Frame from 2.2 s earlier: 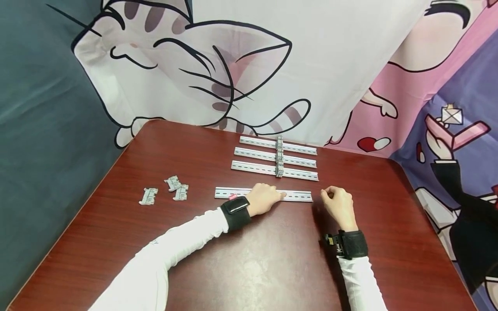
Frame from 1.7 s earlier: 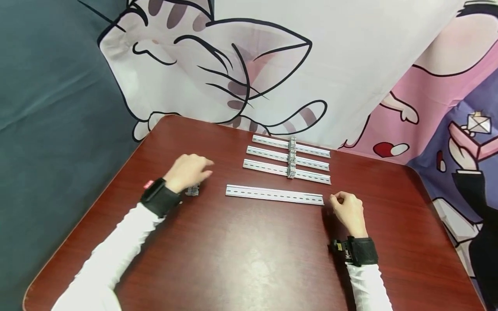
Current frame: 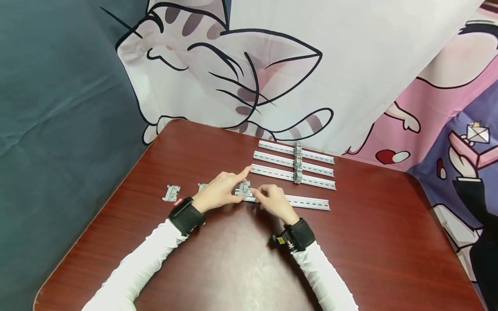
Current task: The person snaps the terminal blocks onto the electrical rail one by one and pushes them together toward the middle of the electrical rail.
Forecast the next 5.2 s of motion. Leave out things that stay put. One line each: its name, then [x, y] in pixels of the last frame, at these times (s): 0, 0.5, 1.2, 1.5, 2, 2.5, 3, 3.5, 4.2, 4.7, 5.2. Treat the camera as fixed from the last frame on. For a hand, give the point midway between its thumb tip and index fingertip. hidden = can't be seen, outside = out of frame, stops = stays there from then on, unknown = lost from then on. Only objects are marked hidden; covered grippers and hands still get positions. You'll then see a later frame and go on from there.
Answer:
gray terminal block: [202, 187] [202, 187] [202, 187] [202, 187] [202, 187] [203, 189] [203, 191] [205, 191] [224, 188] [245, 185] [256, 193]
left hand: [240, 181] [240, 186] [226, 207] [227, 207] [226, 208] [210, 189] [197, 192] [198, 193] [217, 191] [238, 188] [231, 192]
right hand: [249, 195] [242, 193] [239, 194] [237, 195] [236, 195] [235, 195] [235, 195] [240, 191] [240, 191] [243, 189] [253, 194]

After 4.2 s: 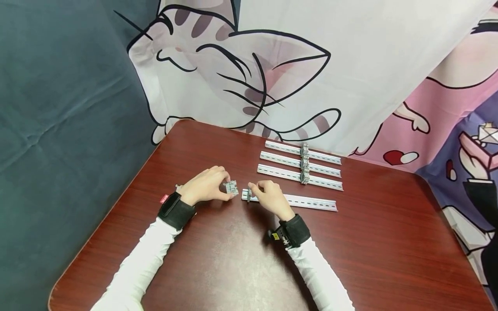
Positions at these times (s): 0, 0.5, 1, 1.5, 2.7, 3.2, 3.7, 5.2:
gray terminal block: [231, 187] [253, 185] [263, 193] [262, 194] hidden hidden hidden [260, 193]
gray terminal block: [178, 188] [178, 188] [178, 188] [178, 188] [178, 188] [178, 188] [183, 190] [242, 190]
left hand: [224, 190] [245, 188] [238, 192] [240, 196] [237, 197] [225, 192] [185, 192] [236, 192]
right hand: [247, 191] [250, 189] [260, 194] [259, 196] stops

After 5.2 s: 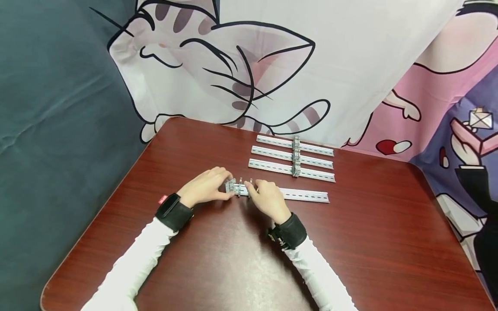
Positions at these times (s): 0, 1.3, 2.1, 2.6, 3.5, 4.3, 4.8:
gray terminal block: [230, 186] [279, 192] [299, 193] [308, 192] [307, 193] [308, 192] [302, 191]
right hand: [245, 189] [275, 191] [297, 193] [304, 193] [304, 195] [306, 197] [300, 196]

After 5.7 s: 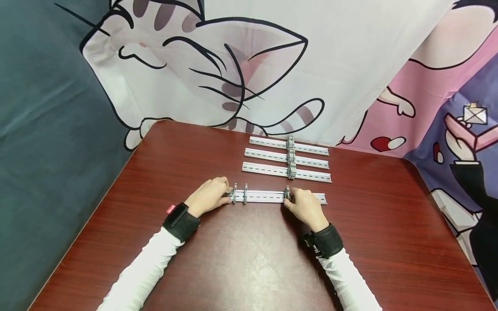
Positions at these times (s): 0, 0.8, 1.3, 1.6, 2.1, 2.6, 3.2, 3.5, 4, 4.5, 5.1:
gray terminal block: [246, 194] [246, 194] [247, 193] [246, 194] [247, 195] [247, 195] [257, 193] [264, 193] [265, 194] [268, 193] [278, 194]
right hand: [282, 202] [273, 214] [241, 199] [240, 200] [241, 200] [241, 200] [251, 200] [258, 200] [262, 198] [265, 197] [274, 197]

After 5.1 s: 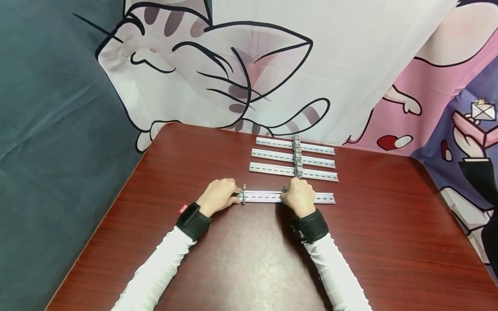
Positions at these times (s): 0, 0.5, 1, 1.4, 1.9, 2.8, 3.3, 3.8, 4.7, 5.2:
gray terminal block: [244, 194] [244, 194] [244, 194] [244, 194] [243, 195] [250, 193] [261, 193] [268, 193] [275, 194] [275, 193]
right hand: [282, 196] [286, 196] [277, 191] [240, 196] [234, 200] [244, 200] [256, 199] [263, 198] [272, 200] [272, 200]

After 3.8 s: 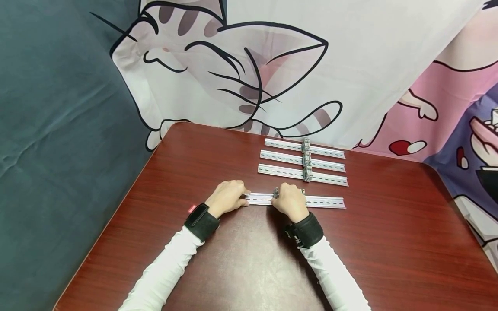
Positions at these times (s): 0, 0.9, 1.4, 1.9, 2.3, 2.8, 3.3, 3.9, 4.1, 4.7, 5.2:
slotted metal rail: [295, 200] [295, 201] [295, 201] [294, 200] [294, 201] [295, 201] [295, 201] [296, 201] [298, 201] [305, 195] [306, 192]
gray terminal block: [276, 195] [284, 196] [284, 196] [291, 196] [294, 196] [296, 196] [296, 197] [298, 196] [299, 195] [307, 190] [307, 185]
gray terminal block: hidden hidden hidden hidden hidden hidden [300, 198] [301, 196] [303, 196] [311, 189] [311, 186]
gray terminal block: [303, 194] hidden hidden hidden hidden hidden [304, 197] [305, 195] [306, 195] [315, 190] [314, 186]
left hand: [243, 200] [244, 200] [245, 199] [244, 199] [244, 199] [244, 199] [239, 195] [220, 197] [216, 199] [216, 202] [220, 204]
right hand: [272, 201] [281, 202] [281, 202] [288, 200] [290, 200] [294, 199] [295, 200] [297, 200] [299, 200] [305, 195] [304, 191]

